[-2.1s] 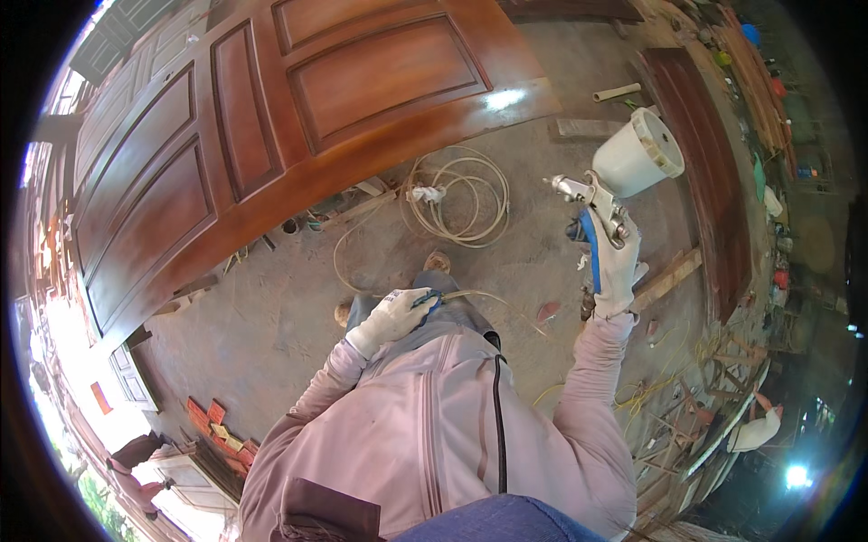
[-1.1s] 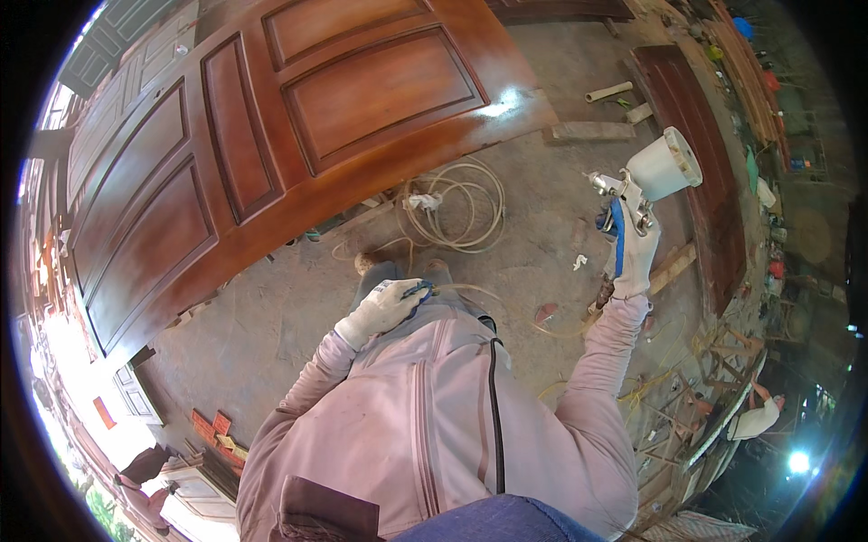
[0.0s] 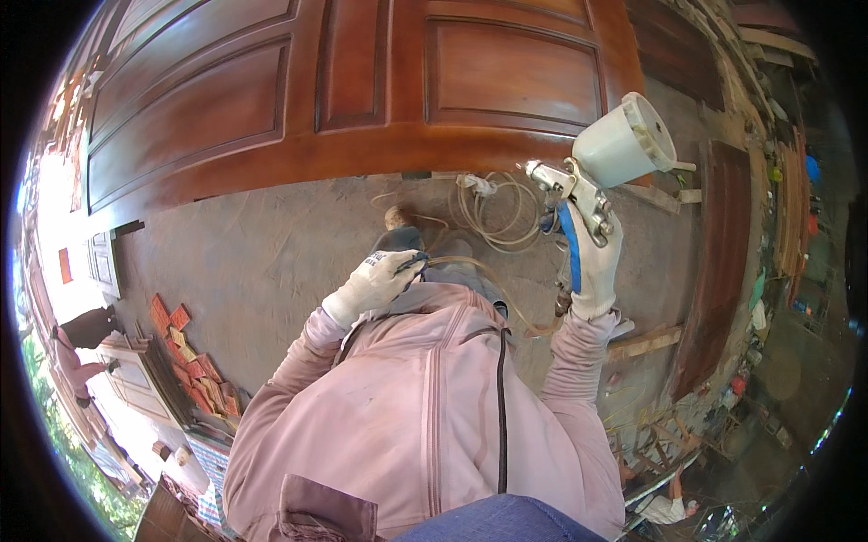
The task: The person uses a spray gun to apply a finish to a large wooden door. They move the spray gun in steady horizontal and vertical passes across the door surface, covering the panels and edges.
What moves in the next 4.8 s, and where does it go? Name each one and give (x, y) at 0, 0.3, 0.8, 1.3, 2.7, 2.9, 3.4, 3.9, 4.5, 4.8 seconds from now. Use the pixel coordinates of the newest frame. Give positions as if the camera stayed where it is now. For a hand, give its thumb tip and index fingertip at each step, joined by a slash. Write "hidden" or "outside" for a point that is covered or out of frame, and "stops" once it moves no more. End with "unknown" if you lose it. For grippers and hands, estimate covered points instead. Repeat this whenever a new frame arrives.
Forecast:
spray gun with white cup: (590, 176) (643, 197) (635, 181) (654, 177) (608, 116) (609, 105) (655, 121) (655, 108) (621, 29) outside
beige air hose: (468, 262) (476, 262) (495, 245) (499, 238) (498, 216) (494, 210) (503, 212) (498, 206) (504, 173) (509, 161)
left hand: (418, 275)/(417, 259) (421, 265)/(421, 254) (443, 246)/(442, 236) (447, 239)/(444, 230) (440, 231)/(439, 218) (436, 225)/(435, 215) (442, 230)/(443, 219) (434, 226)/(434, 217) (441, 201)/(441, 198) (445, 189)/(447, 190)
right hand: (568, 210)/(567, 193) (622, 211)/(623, 204) (613, 201)/(619, 188) (634, 190)/(637, 183) (590, 140)/(590, 127) (591, 125)/(587, 113) (630, 129)/(636, 117) (639, 118)/(640, 113) (605, 40)/(607, 35) (570, 3)/outside

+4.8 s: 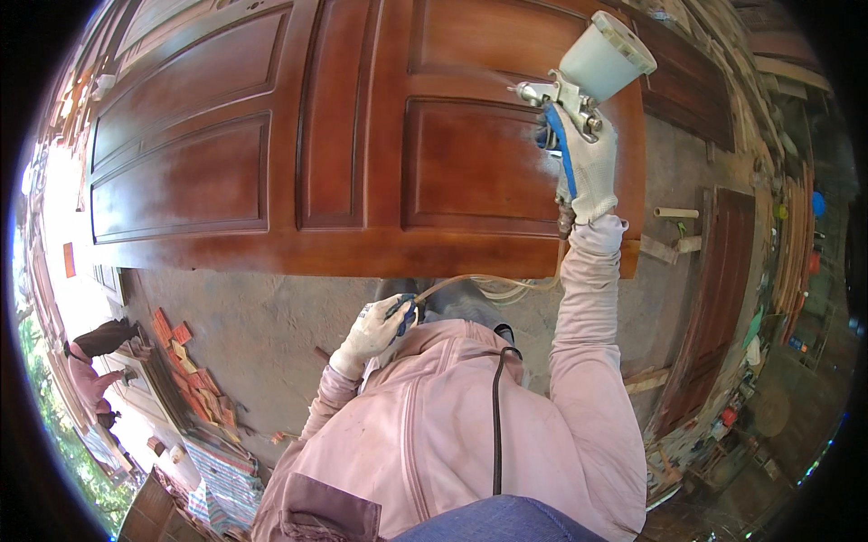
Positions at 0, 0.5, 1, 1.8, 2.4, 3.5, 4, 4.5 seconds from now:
spray gun with white cup: (575, 92) (679, 139) (571, 58) (586, 52) (654, 77) (636, 46) (675, 116) (550, 100)
beige air hose: (475, 276) (486, 287) (478, 265) (483, 261) (500, 258) (509, 246) (496, 276) (470, 291)
left hand: (409, 308)/(413, 303) (425, 310)/(427, 300) (404, 304)/(409, 299) (406, 302)/(411, 298) (420, 299)/(423, 297) (422, 296)/(425, 291) (421, 313)/(426, 299) (403, 323)/(410, 308)
right hand: (558, 110)/(556, 101) (653, 139)/(659, 137) (552, 69)/(548, 63) (568, 58)/(563, 53) (629, 74)/(633, 72) (610, 46)/(614, 46) (647, 117)/(651, 110) (535, 124)/(530, 117)

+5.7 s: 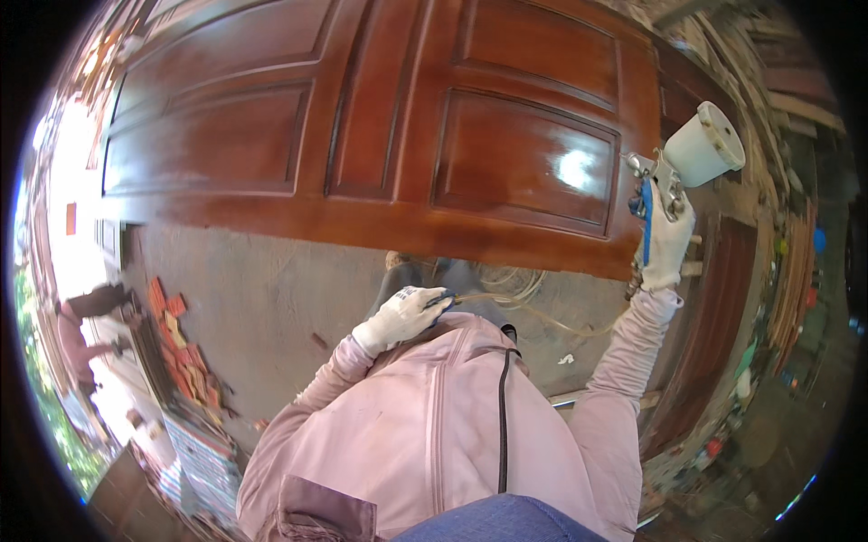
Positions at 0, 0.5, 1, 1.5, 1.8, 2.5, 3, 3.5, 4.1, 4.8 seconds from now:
spray gun with white cup: (671, 169) (579, 8) (572, 88) outside (607, 105) (509, 323) (421, 293) (370, 321) (232, 320) (158, 286)
beige air hose: (502, 298) (549, 250) (566, 260) (542, 209) (528, 263) (431, 342) (407, 342) (386, 365) (276, 368) (195, 332)
left hand: (442, 314)/(446, 299) (480, 301)/(479, 280) (491, 296)/(491, 282) (481, 290)/(476, 271) (474, 293)/(466, 278) (398, 362)/(392, 345) (388, 369)/(381, 356) (359, 388)/(357, 376) (259, 380)/(260, 367) (169, 330)/(176, 328)
right hand: (650, 185)/(649, 177) (571, 35)/(569, 24) (589, 117)/(565, 89) outside (631, 153)/(622, 121) (496, 352)/(499, 311) (417, 312)/(411, 286) (368, 341)/(365, 320) (232, 329)/(237, 312) (156, 297)/(160, 277)

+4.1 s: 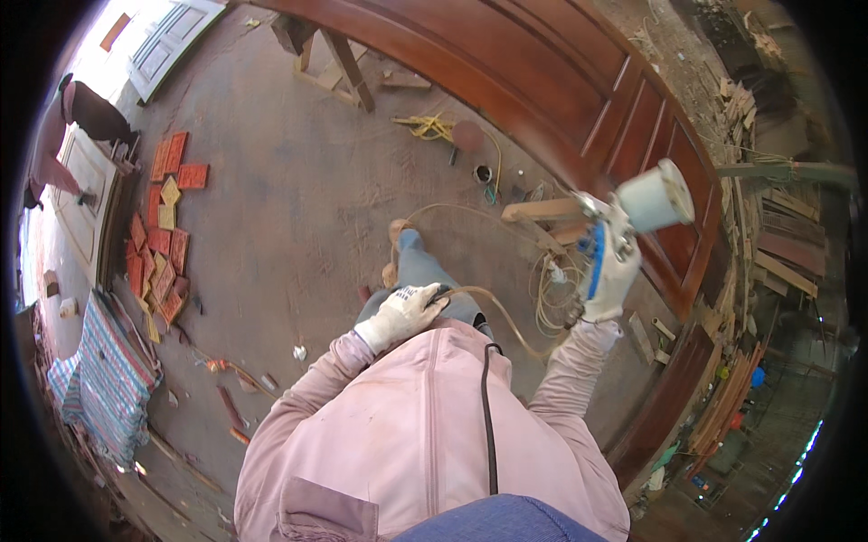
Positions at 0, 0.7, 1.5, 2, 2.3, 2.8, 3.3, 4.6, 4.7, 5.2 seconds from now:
spray gun with white cup: (621, 220) (475, 111) (451, 335) (575, 401) (641, 397) (671, 402) (688, 393) (709, 349) (704, 349) (745, 298)
beige air hose: (491, 295) (344, 203) (379, 324) (519, 391) (602, 392) (643, 403) (655, 410) (679, 373) (678, 370) (706, 351)
left hand: (443, 304)/(436, 290) (283, 177)/(290, 183) (455, 307)/(451, 318) (575, 366)/(569, 381) (640, 367)/(634, 376) (666, 379)/(661, 389) (680, 388)/(679, 381) (667, 393)/(660, 393) (666, 394)/(661, 394) (691, 370)/(686, 371)
right hand: (607, 226)/(607, 215) (457, 117)/(470, 105) (410, 348)/(436, 349) (564, 421)/(574, 424) (632, 416)/(638, 418) (673, 414)/(676, 413) (689, 409)/(693, 405) (709, 356)/(704, 350) (703, 356)/(698, 352) (737, 306)/(737, 298)

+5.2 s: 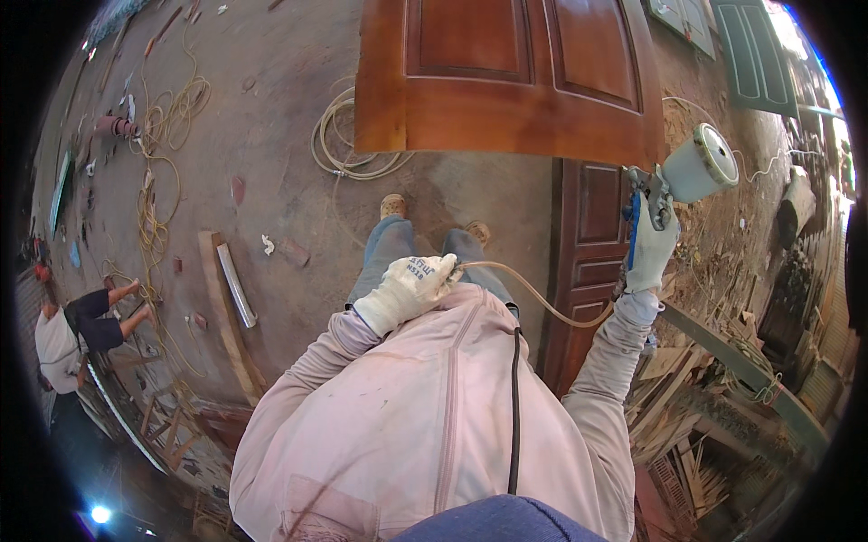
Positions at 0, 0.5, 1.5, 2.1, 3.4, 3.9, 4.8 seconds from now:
spray gun with white cup: (665, 187) (529, 177) (533, 231) (497, 192) (696, 260) (669, 239) (704, 223)
beige air hose: (515, 275) (468, 254) (499, 305) (437, 270) (521, 275) (542, 280) (588, 271)
left hand: (455, 275)/(445, 269) (423, 265)/(422, 248) (507, 269)/(526, 259) (390, 273)/(398, 257) (447, 264)/(452, 253) (470, 266)/(475, 259) (532, 280)/(531, 271)
right hand: (640, 190)/(645, 176) (506, 212)/(507, 185) (504, 266)/(514, 237) (480, 227)/(484, 204) (671, 259)/(685, 247) (653, 254)/(657, 243) (689, 234)/(696, 219)

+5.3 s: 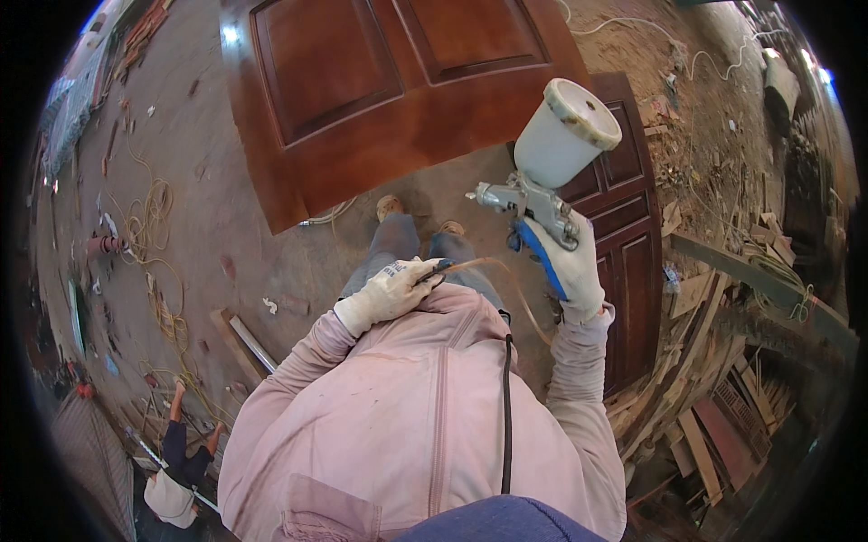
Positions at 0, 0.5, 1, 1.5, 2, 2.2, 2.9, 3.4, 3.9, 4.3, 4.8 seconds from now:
spray gun with white cup: (542, 187) (645, 181) (683, 205) (725, 106) (689, 34) (684, 17) (643, 75) (676, 130) (373, 179) (376, 188) (273, 167)
beige air hose: (495, 263) (498, 250) (556, 260) (663, 200) (671, 181) (664, 168) (614, 201) (576, 245) (472, 238) (489, 237) (467, 217)
left hand: (437, 281)/(442, 267) (424, 269)/(433, 257) (490, 258)/(495, 245) (616, 240)/(614, 224) (630, 232)/(629, 219) (630, 226)/(626, 210) (577, 231)/(568, 221) (527, 263)/(526, 252) (442, 283)/(441, 268) (455, 283)/(453, 268) (438, 281)/(439, 266)
right hand: (532, 223)/(532, 196) (623, 183)/(632, 168) (665, 223)/(671, 205) (718, 132)/(714, 111) (690, 60)/(680, 40) (682, 42)/(672, 21) (653, 100)/(642, 88) (660, 150)/(654, 130) (390, 219)/(376, 191) (389, 226)/(373, 195) (296, 198)/(276, 172)

